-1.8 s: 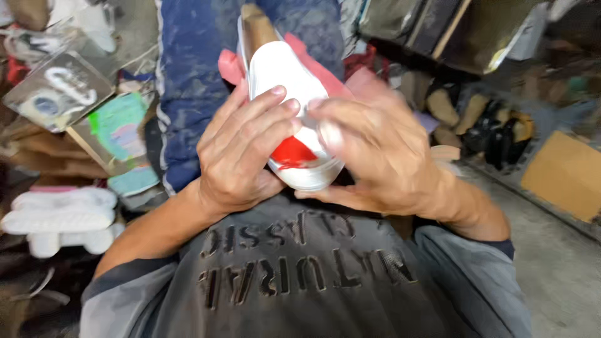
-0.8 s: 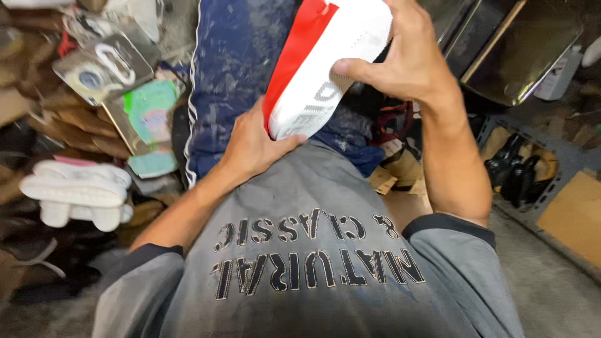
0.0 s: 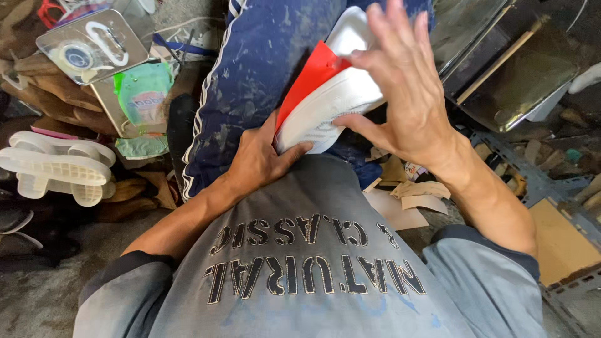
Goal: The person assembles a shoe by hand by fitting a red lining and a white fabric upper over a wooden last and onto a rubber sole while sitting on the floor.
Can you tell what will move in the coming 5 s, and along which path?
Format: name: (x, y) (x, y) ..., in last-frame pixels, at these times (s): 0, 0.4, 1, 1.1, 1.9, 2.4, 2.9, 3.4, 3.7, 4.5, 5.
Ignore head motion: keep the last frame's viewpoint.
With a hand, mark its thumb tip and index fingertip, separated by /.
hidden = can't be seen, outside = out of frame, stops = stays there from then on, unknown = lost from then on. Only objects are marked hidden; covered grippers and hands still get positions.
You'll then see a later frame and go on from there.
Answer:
white shoe upper on wooden last: (346, 39) (360, 36) (328, 111) (327, 134) (329, 133) (337, 105) (333, 97) (328, 87) (334, 110) (328, 85) (332, 67)
white rubber sole: (327, 108) (340, 97) (320, 167) (321, 190) (308, 186) (315, 158) (311, 167) (318, 152) (328, 184) (316, 156) (327, 134)
red lining strip: (308, 80) (314, 74) (285, 151) (283, 174) (270, 176) (267, 158) (275, 136) (287, 107) (288, 120) (284, 92) hidden
left hand: (309, 151)/(293, 110) (315, 152)/(297, 116) (293, 195)/(258, 178) (283, 209)/(255, 198) (309, 129)/(342, 105) (347, 68)/(354, 85) unknown
right hand: (329, 123)/(359, 62) (333, 114)/outside (321, 183)/(366, 132) (319, 198)/(354, 141) (312, 200)/(344, 148) (313, 167)/(361, 135) (318, 188)/(358, 172) (325, 166)/(372, 109) (332, 186)/(364, 167) (327, 166)/(354, 142) (336, 157)/(372, 119)

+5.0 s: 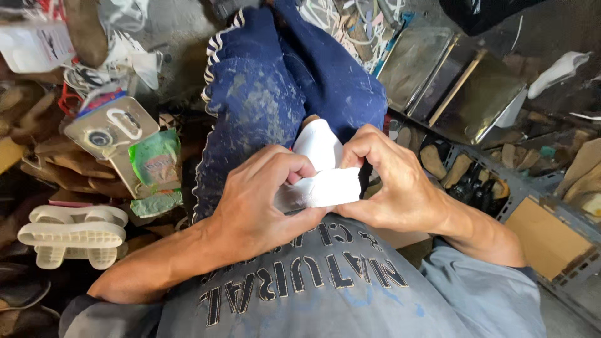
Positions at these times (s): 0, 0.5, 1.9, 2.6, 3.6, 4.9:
white shoe upper on wooden last: (317, 143) (318, 132) (313, 219) (303, 174) (290, 190) (319, 186)
white rubber sole: (321, 190) (319, 174) (307, 258) (316, 210) (305, 217) (315, 220)
red lining strip: hidden hidden (368, 219) (358, 185) (374, 190) (333, 207)
left hand: (322, 209)/(306, 184) (321, 195)/(302, 162) (269, 270)/(235, 242) (284, 238)/(265, 188) (292, 236)/(273, 198) (289, 227)/(276, 204)
right hand: (331, 205)/(352, 175) (322, 196)/(348, 144) (322, 228)/(329, 213) (294, 211)/(290, 198) (297, 206)/(298, 197) (359, 215)/(363, 197)

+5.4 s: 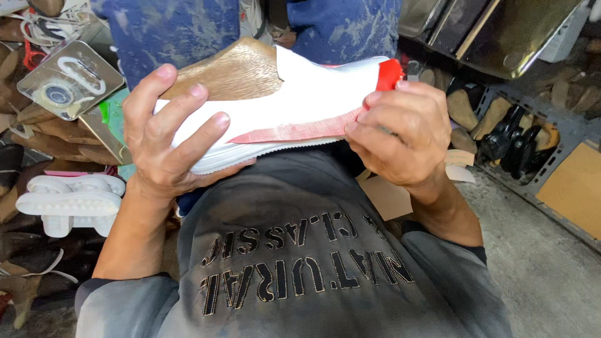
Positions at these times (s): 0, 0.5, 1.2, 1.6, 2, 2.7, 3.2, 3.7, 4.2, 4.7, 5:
white shoe upper on wooden last: (272, 96) (269, 88) (275, 88) (264, 86) (284, 92) (286, 100) (279, 96) (276, 94) (259, 84) stops
white rubber sole: (272, 148) (274, 141) (276, 137) (276, 129) (303, 135) (307, 150) (301, 145) (302, 132) (267, 131) (261, 135) (259, 135)
red lining strip: (315, 127) (296, 122) (303, 123) (297, 108) (337, 113) (347, 134) (331, 135) (337, 111) (307, 106) (328, 103) (328, 105)
red lining strip: hidden hidden hidden hidden (318, 58) (327, 71) hidden hidden hidden hidden hidden
left hand: (248, 165)/(223, 123) (270, 155)/(236, 90) (273, 145)/(240, 81) (268, 147)/(235, 88) (298, 153)/(256, 76) (301, 128)/(313, 86) (306, 132)/(317, 76) (331, 131)/(305, 66) (254, 145)/(199, 77) (264, 150)/(229, 85) (263, 150)/(227, 89)
right hand: (349, 127)/(352, 129) (324, 128)/(325, 105) (322, 117)/(349, 122) (298, 135)/(317, 59) (346, 133)/(391, 34) (350, 139)/(383, 104) (339, 127)/(362, 118) (321, 116)/(349, 24) (308, 143)/(320, 77) (269, 124)/(286, 109) (251, 159)/(293, 115)

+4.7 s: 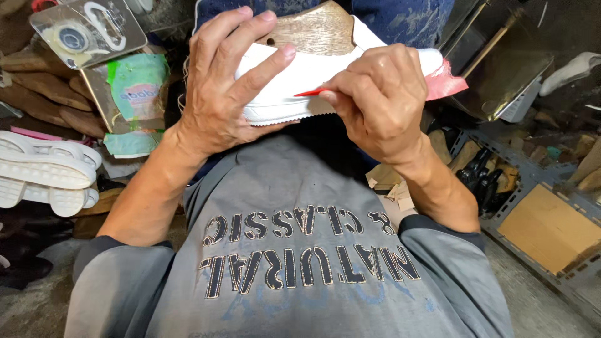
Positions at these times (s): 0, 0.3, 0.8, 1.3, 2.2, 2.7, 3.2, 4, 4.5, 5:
white shoe upper on wooden last: (324, 58) (320, 59) (288, 71) (310, 63) (331, 67) (323, 66) (322, 78) (320, 78) (324, 74) (331, 76)
white rubber sole: (310, 108) (307, 108) (295, 117) (314, 102) (342, 100) (333, 104) (332, 116) (324, 117) (328, 113) (333, 115)
red lining strip: (385, 87) (381, 91) (343, 91) (401, 54) (506, 53) hidden hidden hidden hidden hidden
red lining strip: hidden hidden hidden hidden (388, 39) (386, 37) (399, 43) (396, 43) (404, 38) (405, 40)
left hand: (305, 126)/(292, 54) (304, 125)/(290, 57) (271, 100)/(280, 64) (296, 119)/(275, 50) (307, 113)/(348, 40) (290, 127)/(340, 39) (289, 126)/(253, 54) (289, 123)/(262, 52) (297, 131)/(262, 51) (294, 135)/(262, 60)
right hand: (326, 96)/(338, 88) (297, 128)/(341, 96) (352, 114)/(374, 121) (362, 118)/(420, 39) (531, 71)/(527, 52) unknown

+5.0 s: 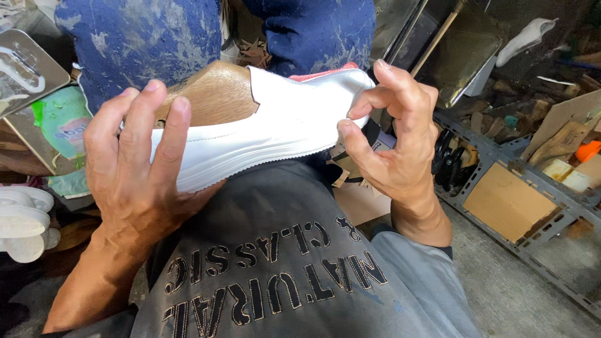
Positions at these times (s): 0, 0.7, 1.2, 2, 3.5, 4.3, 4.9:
white shoe upper on wooden last: (258, 115) (243, 118) (251, 127) (260, 135) (312, 132) (258, 152) (271, 155)
white rubber sole: (268, 152) (257, 163) (254, 181) (261, 188) (325, 219) (250, 249) (256, 266)
red lining strip: (324, 72) (321, 66) (325, 70) (329, 72) (368, 132) (310, 165) (334, 199)
left hand: (231, 178)/(182, 110) (221, 184)/(143, 131) (220, 184)/(169, 147) (224, 191)/(186, 159) (297, 198)/(295, 109) (254, 246)/(234, 199) (253, 240)/(252, 208)
right hand: (347, 123)/(381, 76) (298, 173)/(343, 97) (271, 155)/(299, 149) (288, 175)/(303, 158) (341, 203)/(491, 201) (335, 248)/(357, 156) (284, 267)/(285, 249)

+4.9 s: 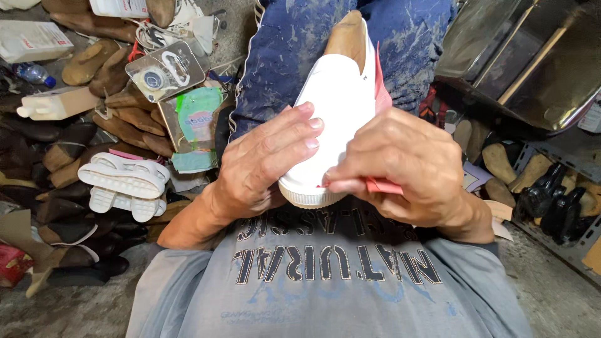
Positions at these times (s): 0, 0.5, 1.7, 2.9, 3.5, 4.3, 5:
white shoe upper on wooden last: (333, 103) (315, 97) (302, 66) (306, 82) (317, 84) stops
white rubber sole: (308, 195) (285, 176) (292, 116) (304, 126) (297, 138) (299, 134) (297, 148)
red lining strip: (381, 141) (345, 149) (286, 95) (275, 128) (294, 129) (297, 120) (303, 138)
left hand: (310, 183)/(312, 150) (300, 180)/(280, 128) (237, 119)/(219, 84) (247, 147)/(238, 106) (271, 153)/(264, 111) (289, 153)/(267, 103) (294, 152)/(287, 119)
right hand: (330, 194)/(333, 178) (348, 158)/(331, 130) (373, 63)/(375, 71) (336, 138)/(354, 68) (338, 121)/(346, 113) (332, 110)/(330, 79) (316, 138)/(321, 133)

